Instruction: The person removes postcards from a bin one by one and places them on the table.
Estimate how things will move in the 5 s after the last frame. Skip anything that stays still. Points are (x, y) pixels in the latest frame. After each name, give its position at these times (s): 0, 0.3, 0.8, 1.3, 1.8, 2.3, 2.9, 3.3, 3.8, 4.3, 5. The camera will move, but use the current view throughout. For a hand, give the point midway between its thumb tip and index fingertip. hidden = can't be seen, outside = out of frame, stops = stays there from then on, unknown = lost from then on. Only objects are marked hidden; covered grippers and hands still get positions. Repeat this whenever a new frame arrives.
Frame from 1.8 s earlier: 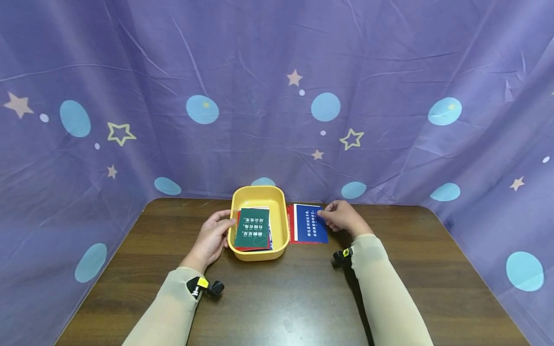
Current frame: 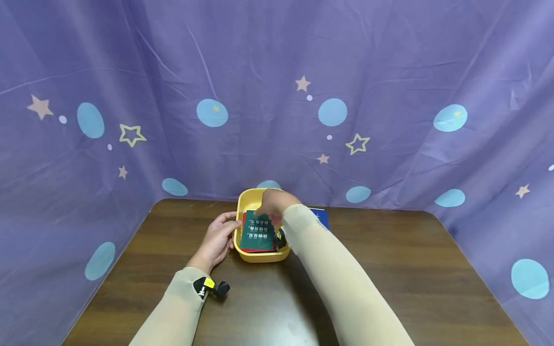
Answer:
dark green postcard with white text: (258, 231) (258, 231) (256, 231) (259, 227) (268, 211) (317, 204) (324, 221) (323, 223) (324, 224) stops
right hand: (254, 216) (254, 219) (256, 225) (262, 217) (272, 204) (317, 202) (324, 218) (322, 220) (322, 224) (324, 224) (322, 218)

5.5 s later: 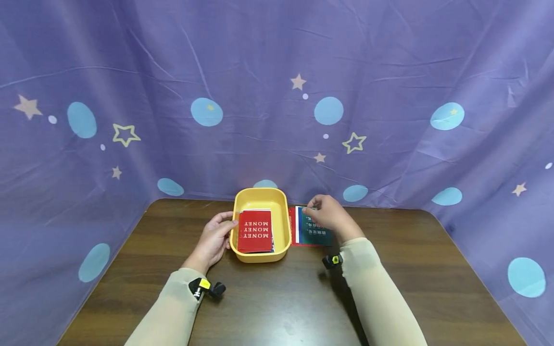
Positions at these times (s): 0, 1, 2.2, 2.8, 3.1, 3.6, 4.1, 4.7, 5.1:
red MONEY postcard: (255, 232) (255, 232) (252, 223) (295, 211) (322, 215) (326, 222) (322, 225) stops
right hand: (299, 211) (251, 220) (256, 209) (294, 199) (320, 204) (325, 212) (321, 214) (321, 217) (321, 219)

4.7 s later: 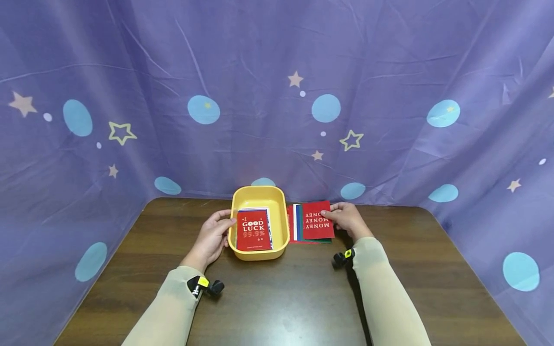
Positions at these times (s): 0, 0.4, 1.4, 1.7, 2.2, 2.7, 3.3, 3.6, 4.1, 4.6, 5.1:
red GOOD LUCK postcard: (254, 231) (254, 231) (254, 231) (254, 231) (254, 231) (254, 231) (254, 231) (254, 231) (249, 231) (253, 228) (259, 211)
right hand: (318, 214) (318, 216) (320, 216) (318, 210) (284, 202) (251, 208) (249, 218) (250, 222) (252, 223) (255, 220) (262, 201)

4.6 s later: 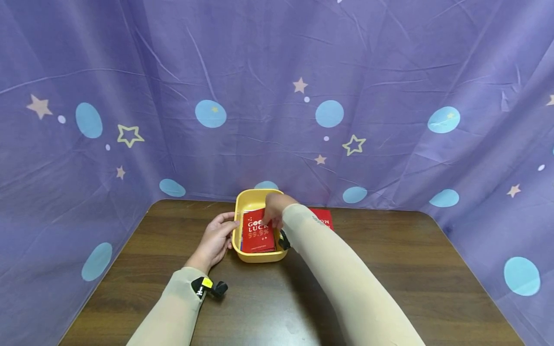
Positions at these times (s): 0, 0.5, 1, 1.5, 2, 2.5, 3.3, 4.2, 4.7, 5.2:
red GOOD LUCK postcard: (258, 230) (264, 213) (320, 201) (334, 212) (334, 218) (327, 223) stops
right hand: (258, 223) (266, 204) (319, 192) (332, 206) (331, 212) (325, 218) (327, 222) (295, 212) (254, 209) (252, 217)

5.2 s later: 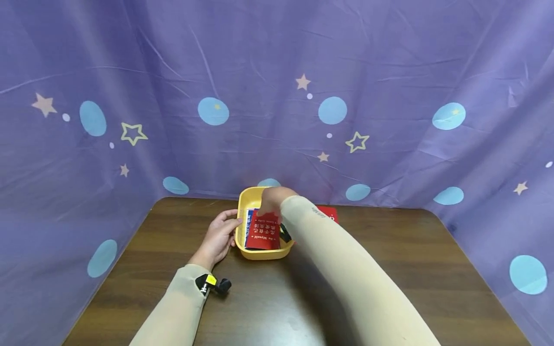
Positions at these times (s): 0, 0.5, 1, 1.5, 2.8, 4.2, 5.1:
red Be Myself postcard: (264, 230) (268, 230) (259, 233) (260, 224) (327, 207) (330, 222) (332, 223)
right hand: (254, 214) (256, 223) (255, 227) (258, 215) (324, 201) (332, 219) (330, 218)

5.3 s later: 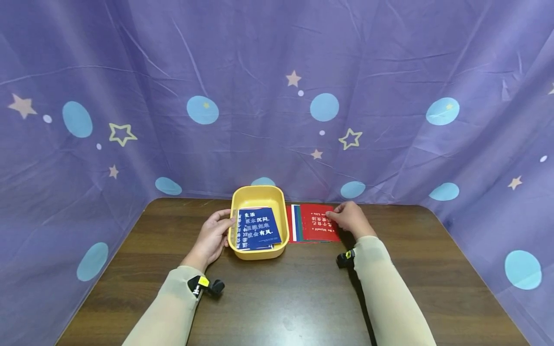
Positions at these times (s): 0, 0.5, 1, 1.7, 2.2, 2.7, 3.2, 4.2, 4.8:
blue postcard with four lines of white text: (261, 227) (261, 227) (261, 227) (261, 227) (255, 229) (250, 229) (258, 213) (327, 210) (325, 218)
right hand: (325, 216) (322, 212) (291, 202) (248, 211) (250, 220) (253, 215) (261, 199) (326, 202) (325, 213)

